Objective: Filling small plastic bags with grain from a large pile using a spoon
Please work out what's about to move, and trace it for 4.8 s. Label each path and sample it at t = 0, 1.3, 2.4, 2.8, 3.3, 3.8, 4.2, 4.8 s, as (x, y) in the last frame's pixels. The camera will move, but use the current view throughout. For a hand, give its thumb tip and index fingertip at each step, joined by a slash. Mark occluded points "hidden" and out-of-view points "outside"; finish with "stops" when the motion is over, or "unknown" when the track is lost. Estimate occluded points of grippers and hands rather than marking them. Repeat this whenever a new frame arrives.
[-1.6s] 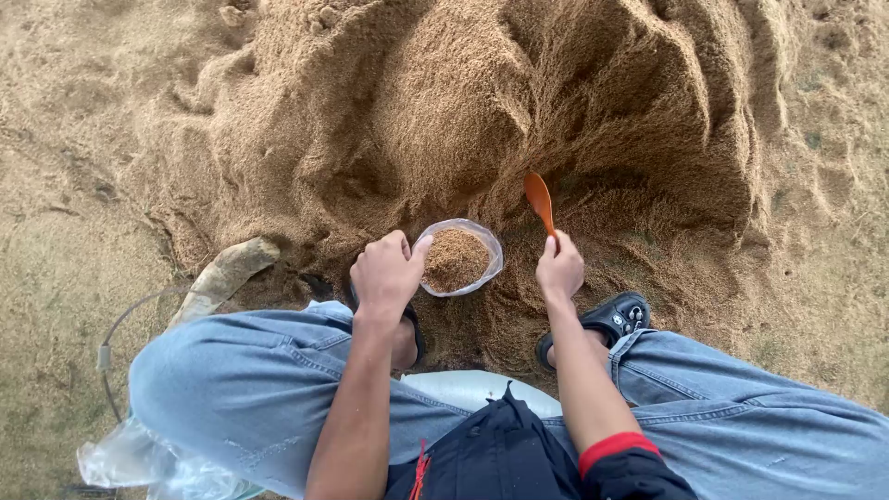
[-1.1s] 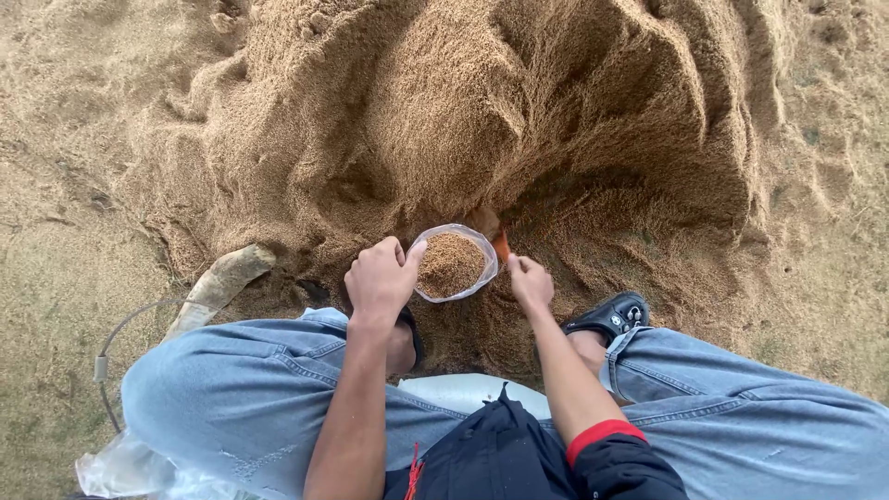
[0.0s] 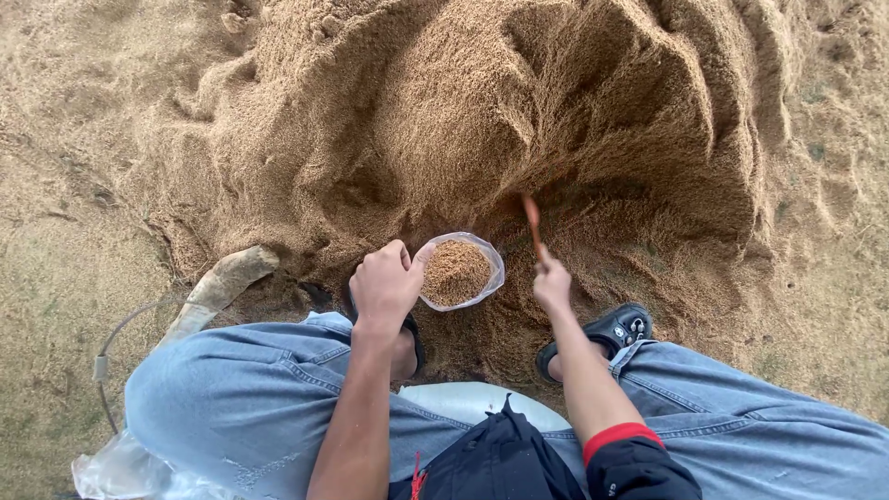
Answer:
orange plastic spoon: (533, 222) (497, 235) (507, 248) (514, 240) (505, 232) (481, 255) (497, 248) (620, 200)
clear plastic bag of grain: (458, 272) (458, 274) (460, 274) (459, 276) (459, 275) (462, 287) (471, 283) (564, 249)
left hand: (433, 244)/(406, 277) (438, 240)/(411, 272) (437, 243)/(410, 276) (436, 242)/(411, 274) (432, 235)/(411, 267) (421, 275)/(415, 291) (425, 279)/(419, 293) (507, 243)/(497, 263)
right hand: (538, 270)/(538, 251) (533, 249)/(531, 239) (518, 275)/(517, 271) (533, 263)/(525, 278) (541, 252)/(542, 255) (504, 282)/(508, 290) (507, 280)/(512, 298) (616, 244)/(616, 271)

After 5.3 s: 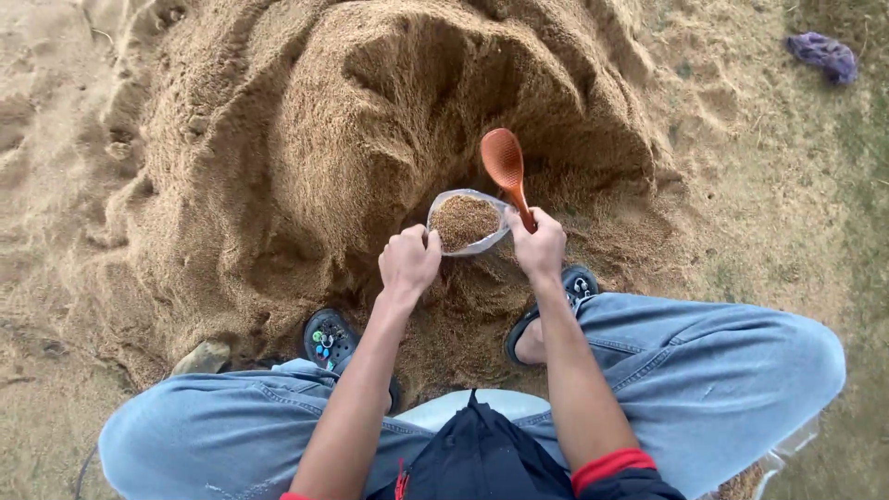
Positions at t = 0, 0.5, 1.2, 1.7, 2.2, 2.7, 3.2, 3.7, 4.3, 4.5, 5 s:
orange plastic spoon: (507, 168) (498, 280) (415, 260) (487, 208) (433, 285) (416, 274) (431, 241) (487, 211) (425, 268) (409, 276) (420, 241)
left hand: (436, 236)/(430, 251) (386, 258)/(364, 272) (361, 258)/(341, 257) (356, 263)/(335, 262) (353, 264)/(331, 262) (352, 270)/(328, 265) (354, 269)/(330, 265) (352, 272)/(329, 270) (353, 275)/(329, 269) (353, 274)/(330, 269) (346, 268)/(323, 264)
right hand: (507, 214)/(512, 222) (500, 307)/(502, 305) (436, 282)/(432, 291) (508, 229)/(511, 233) (450, 310)/(447, 311) (424, 294)/(421, 298) (454, 273)/(444, 275) (505, 247)/(506, 250) (433, 294)/(431, 290) (421, 291)/(419, 292) (444, 262)/(436, 268)

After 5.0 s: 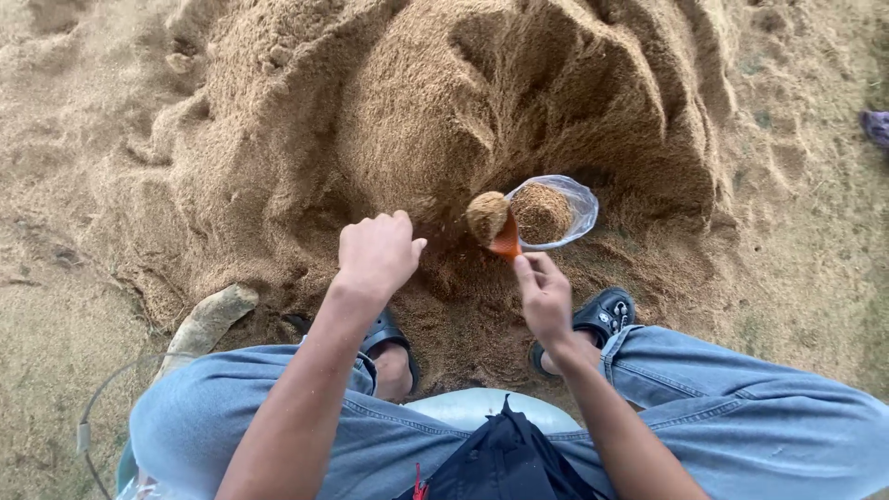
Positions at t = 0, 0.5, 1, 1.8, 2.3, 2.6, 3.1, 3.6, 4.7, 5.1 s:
orange plastic spoon: (499, 232) (583, 210) (479, 242) (483, 238) (585, 207) (470, 242) (448, 264) (446, 260) (466, 252) (449, 266)
right hand: (520, 259)/(508, 262) (599, 249)/(605, 246) (484, 283)/(487, 264) (508, 263)/(492, 274) (602, 250)/(601, 240) (486, 285)/(485, 264) (452, 293)/(448, 286) (464, 278)/(454, 289) (488, 287)/(478, 283) (458, 295)/(451, 301)

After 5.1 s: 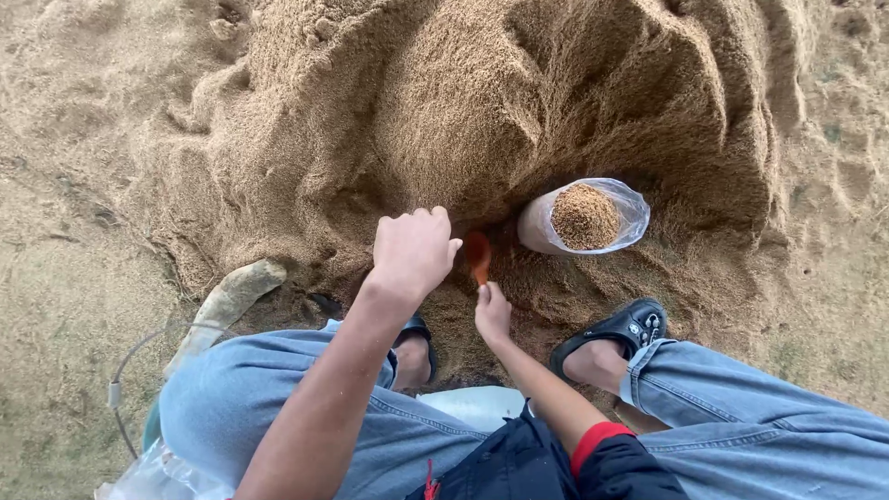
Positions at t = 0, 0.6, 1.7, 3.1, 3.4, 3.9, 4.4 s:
orange plastic spoon: (478, 258) (473, 246) (507, 242) (540, 241) (643, 220) (632, 178) (602, 251)
clear plastic bag of grain: (583, 218) (583, 218) (583, 218) (583, 218) (583, 218) (582, 224) (548, 296)
left hand: (456, 245)/(433, 225) (459, 238)/(436, 220) (457, 243)/(431, 225) (459, 243)/(436, 225) (462, 253)/(438, 237) (563, 219)/(526, 221) (497, 283)/(488, 294)
right hand: (484, 289)/(476, 294) (488, 270)/(483, 285) (514, 282)/(516, 260) (559, 273)/(548, 288) (660, 266)/(664, 255) (620, 222)/(620, 229) (608, 298)/(594, 317)

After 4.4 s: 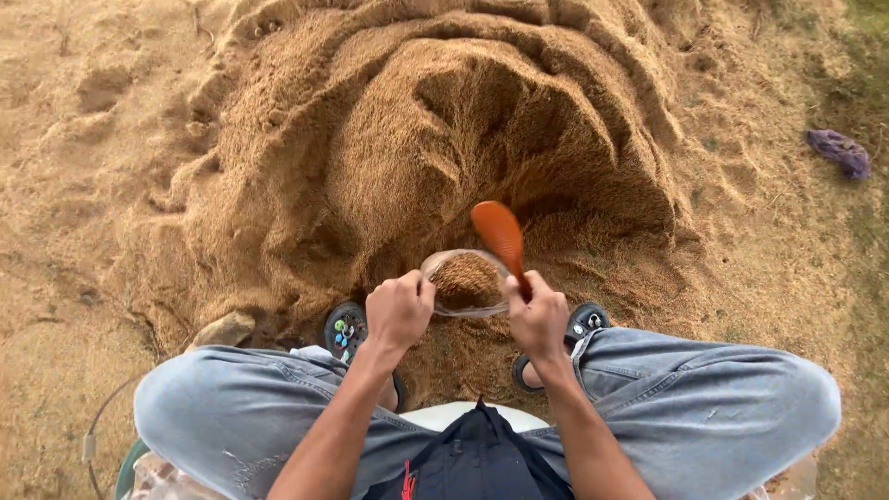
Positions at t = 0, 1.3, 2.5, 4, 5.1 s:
orange plastic spoon: (501, 239) (454, 260) (475, 247) (457, 242) (468, 237)
clear plastic bag of grain: (467, 283) (437, 308) (444, 306) (438, 299) (440, 280)
left hand: (422, 278)/(420, 293) (399, 328)/(390, 341) (403, 306)/(396, 333) (404, 301)/(401, 315) (416, 274)/(402, 294)
right hand: (513, 275)/(508, 295) (478, 296)/(480, 311) (485, 287)/(492, 310) (474, 281)/(474, 288) (471, 278)/(474, 286)

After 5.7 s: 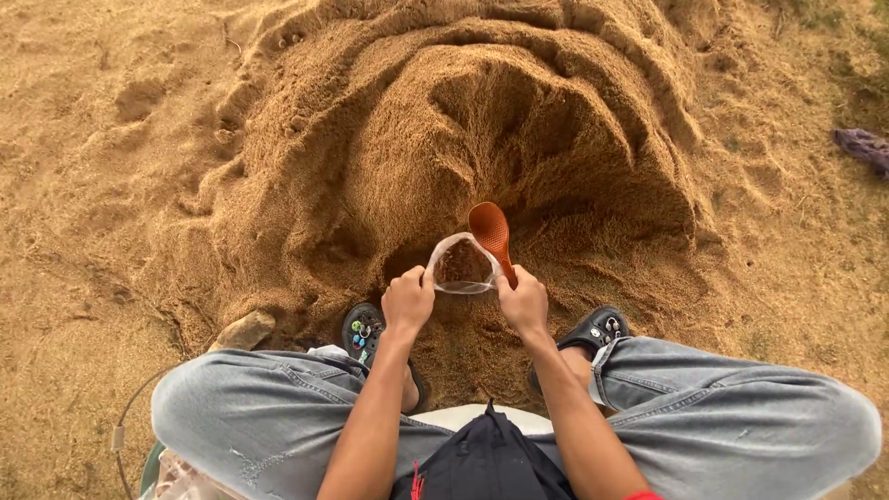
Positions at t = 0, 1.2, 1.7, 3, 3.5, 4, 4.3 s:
orange plastic spoon: (492, 236) (551, 236) (652, 226) (524, 199) (556, 184) (567, 228) (565, 236)
left hand: (429, 271)/(426, 288) (416, 261)/(421, 291) (406, 255)/(411, 290) (411, 245)/(412, 274) (408, 244)/(409, 276) (413, 248)/(411, 280) (418, 248)/(416, 279)
right hand: (496, 275)/(496, 287) (547, 266)/(554, 256) (630, 248)/(648, 241) (544, 214)/(540, 232) (573, 223)/(567, 217) (558, 264)/(566, 251) (556, 266)/(555, 259)

